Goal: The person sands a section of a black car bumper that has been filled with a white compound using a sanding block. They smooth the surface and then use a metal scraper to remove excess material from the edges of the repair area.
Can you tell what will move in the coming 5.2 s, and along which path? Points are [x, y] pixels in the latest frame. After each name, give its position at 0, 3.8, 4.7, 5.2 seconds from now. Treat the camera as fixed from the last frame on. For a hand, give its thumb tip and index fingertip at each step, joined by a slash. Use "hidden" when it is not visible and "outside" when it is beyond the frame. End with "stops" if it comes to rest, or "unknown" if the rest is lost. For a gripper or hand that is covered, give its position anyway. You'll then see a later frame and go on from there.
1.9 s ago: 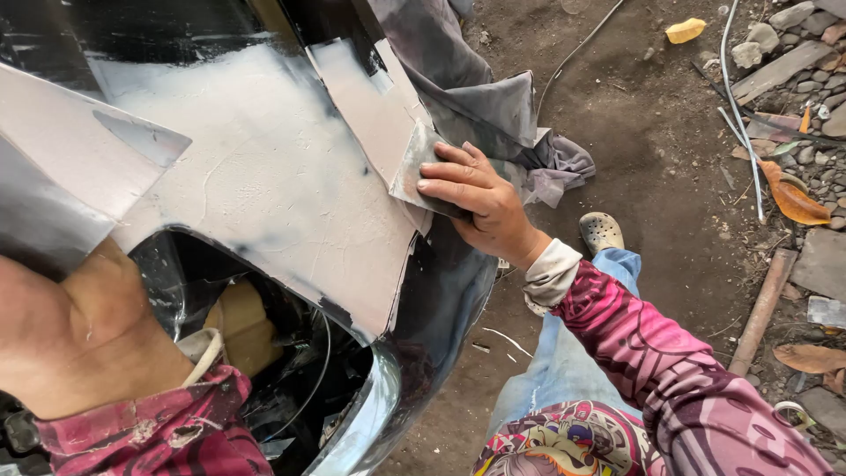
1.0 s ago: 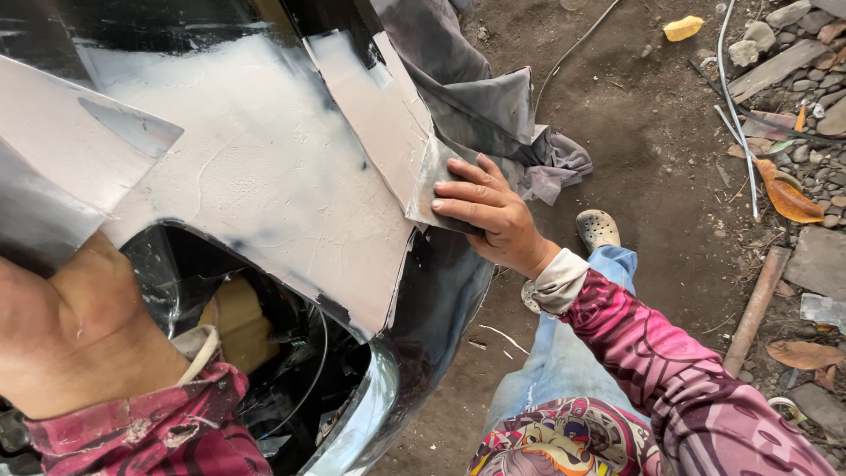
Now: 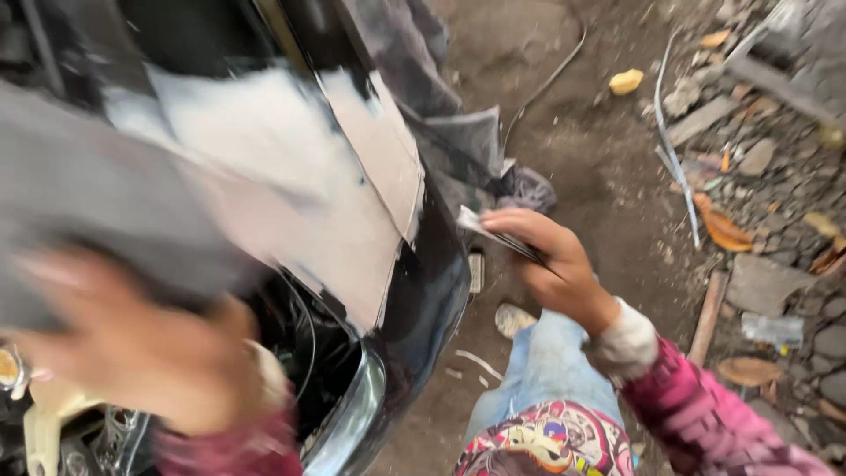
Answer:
small metal putty spreader: [492, 233] [479, 152] [444, 22] [431, 38]
large metal scraper plate with filler: [126, 212] [350, 203] [496, 266] [543, 255]
left hand: [103, 233]/[123, 206] [319, 245]/[322, 220] [481, 275]/[454, 265] [527, 256]/[519, 257]
right hand: [519, 258]/[490, 228] [521, 190]/[500, 141] [458, 47]/[438, 24] [442, 69]/[426, 40]

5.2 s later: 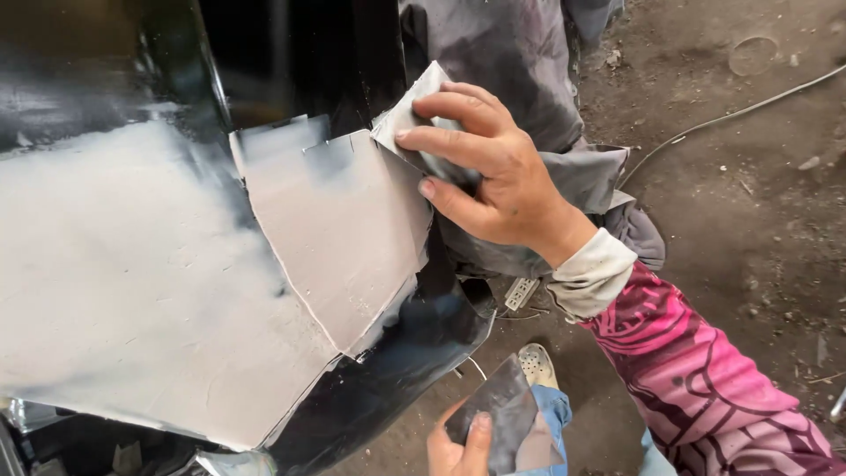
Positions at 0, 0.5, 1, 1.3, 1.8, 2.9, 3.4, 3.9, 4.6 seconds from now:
small metal putty spreader: [426, 130] [422, 153] [434, 177] [438, 191] [450, 212] outside outside outside outside
large metal scraper plate with filler: [509, 420] [513, 408] [511, 401] [513, 401] [513, 402] outside outside outside outside
left hand: [484, 418]/[485, 395] [496, 402]/[502, 383] [493, 395]/[493, 376] [496, 395]/[497, 376] [495, 394]/[497, 377] outside outside outside outside
right hand: [429, 185]/[409, 137] [431, 212]/[404, 178] [439, 236]/[415, 209] [446, 246]/[420, 222] [457, 266]/[430, 246] outside outside outside outside

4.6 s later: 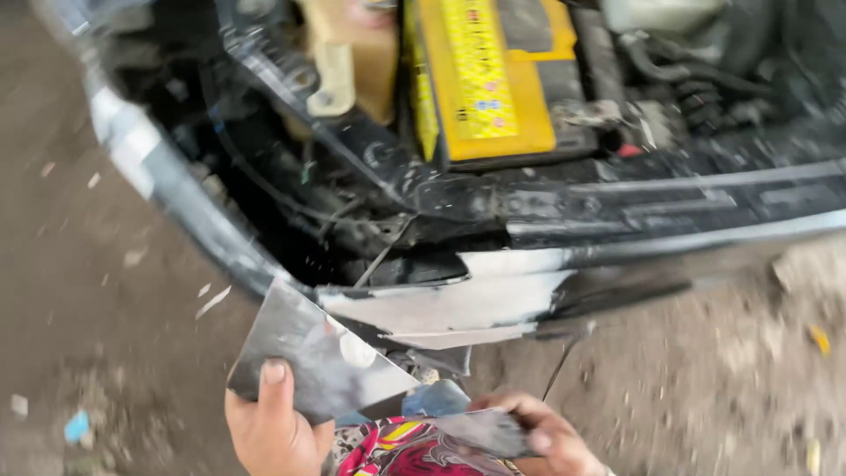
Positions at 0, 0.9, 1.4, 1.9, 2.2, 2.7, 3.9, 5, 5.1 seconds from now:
small metal putty spreader: [481, 431] [285, 360] [286, 353] [301, 338] [306, 342] [318, 344] [335, 327] [328, 301] [323, 312]
large metal scraper plate with filler: [315, 357] [283, 459] [290, 427] [290, 415] [290, 413] [294, 409] [288, 395] [272, 391] [272, 390]
left hand: [280, 364]/[290, 330] [268, 473]/[266, 458] [278, 439]/[276, 426] [275, 427]/[277, 411] [276, 424]/[280, 408] [280, 417]/[288, 405] [274, 402]/[279, 387] [259, 398]/[262, 384] [260, 398]/[263, 384]
right hand: [531, 437]/[484, 421] [327, 355]/[286, 371] [317, 343]/[287, 362] [333, 334]/[301, 348] [338, 340]/[305, 352] [347, 350]/[324, 354] [367, 334]/[337, 341] [359, 311]/[335, 309] [354, 321]/[329, 325]

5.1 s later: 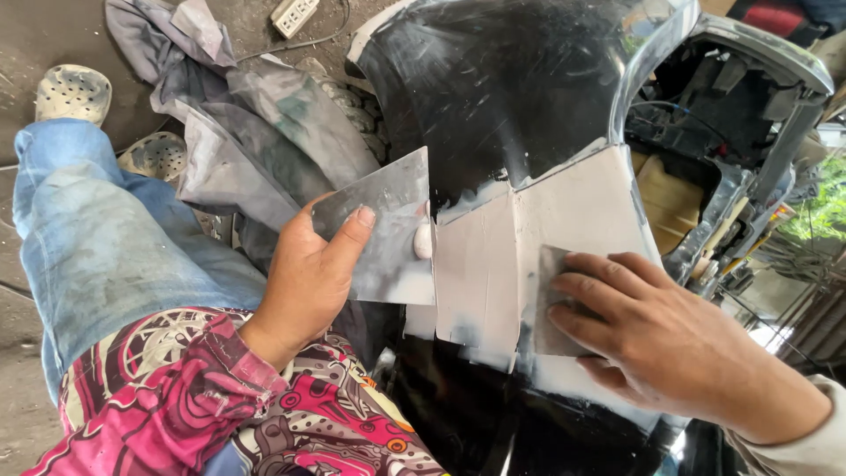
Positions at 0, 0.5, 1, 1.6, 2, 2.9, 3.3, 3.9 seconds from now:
small metal putty spreader: [576, 303] [566, 304] [576, 309] [579, 322] [568, 326] [577, 318] [651, 316] hidden
large metal scraper plate with filler: [382, 233] [386, 253] [386, 268] [378, 271] [385, 275] [390, 291] [358, 291] hidden
left hand: [368, 216]/[380, 210] [374, 233]/[388, 225] [368, 251]/[378, 236] [362, 253]/[373, 239] [371, 259]/[380, 244] [376, 273]/[385, 263] [330, 282]/[346, 251] unknown
right hand: [586, 364]/[554, 318] [571, 355]/[539, 328] [589, 365]/[553, 333] [584, 380]/[555, 340] [573, 382]/[542, 344] [584, 368]/[553, 343] [650, 381]/[615, 339] unknown

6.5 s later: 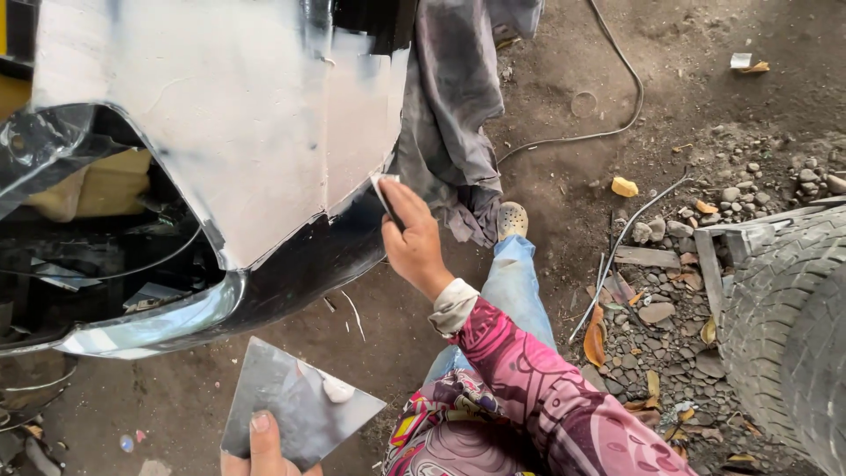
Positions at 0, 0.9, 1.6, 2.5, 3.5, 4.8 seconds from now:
small metal putty spreader: [387, 198] [369, 213] [294, 417] [283, 381] [275, 272] [260, 295]
large metal scraper plate with filler: hidden [243, 408] [204, 430] [172, 411] outside outside
right hand: [394, 215]/[388, 178] [361, 227]/[366, 189] [332, 433]/[262, 419] [320, 419]/[254, 397] [280, 278]/[285, 236] [246, 323]/[261, 276]

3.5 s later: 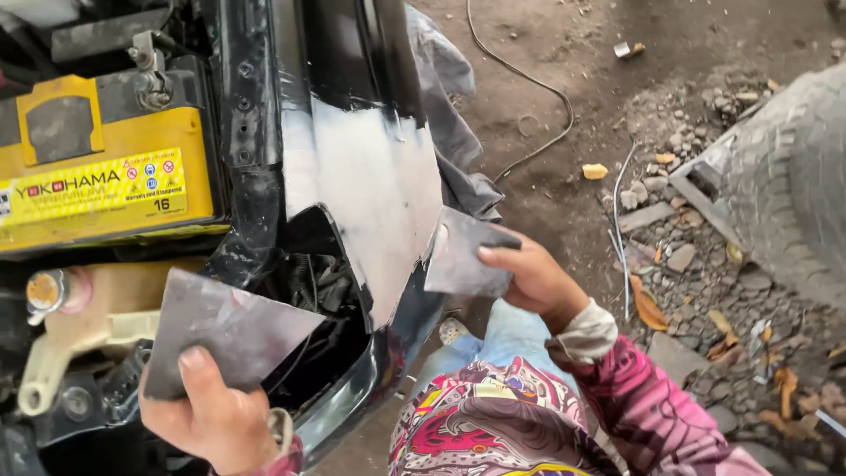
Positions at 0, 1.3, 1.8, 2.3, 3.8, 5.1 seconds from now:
small metal putty spreader: [469, 257] [463, 282] [468, 366] [528, 296] [505, 73] [467, 118]
large metal scraper plate with filler: [225, 333] [232, 343] [357, 361] [441, 284] hidden [183, 206]
left hand: [194, 349]/[197, 326] [198, 356]/[189, 319] [333, 356]/[335, 324] [435, 288]/[422, 269] unknown
right hand: [483, 252]/[459, 232] [462, 309]/[456, 268] [484, 399]/[452, 369] [531, 330]/[524, 295] [514, 91]/[492, 55] [480, 124]/[465, 104]

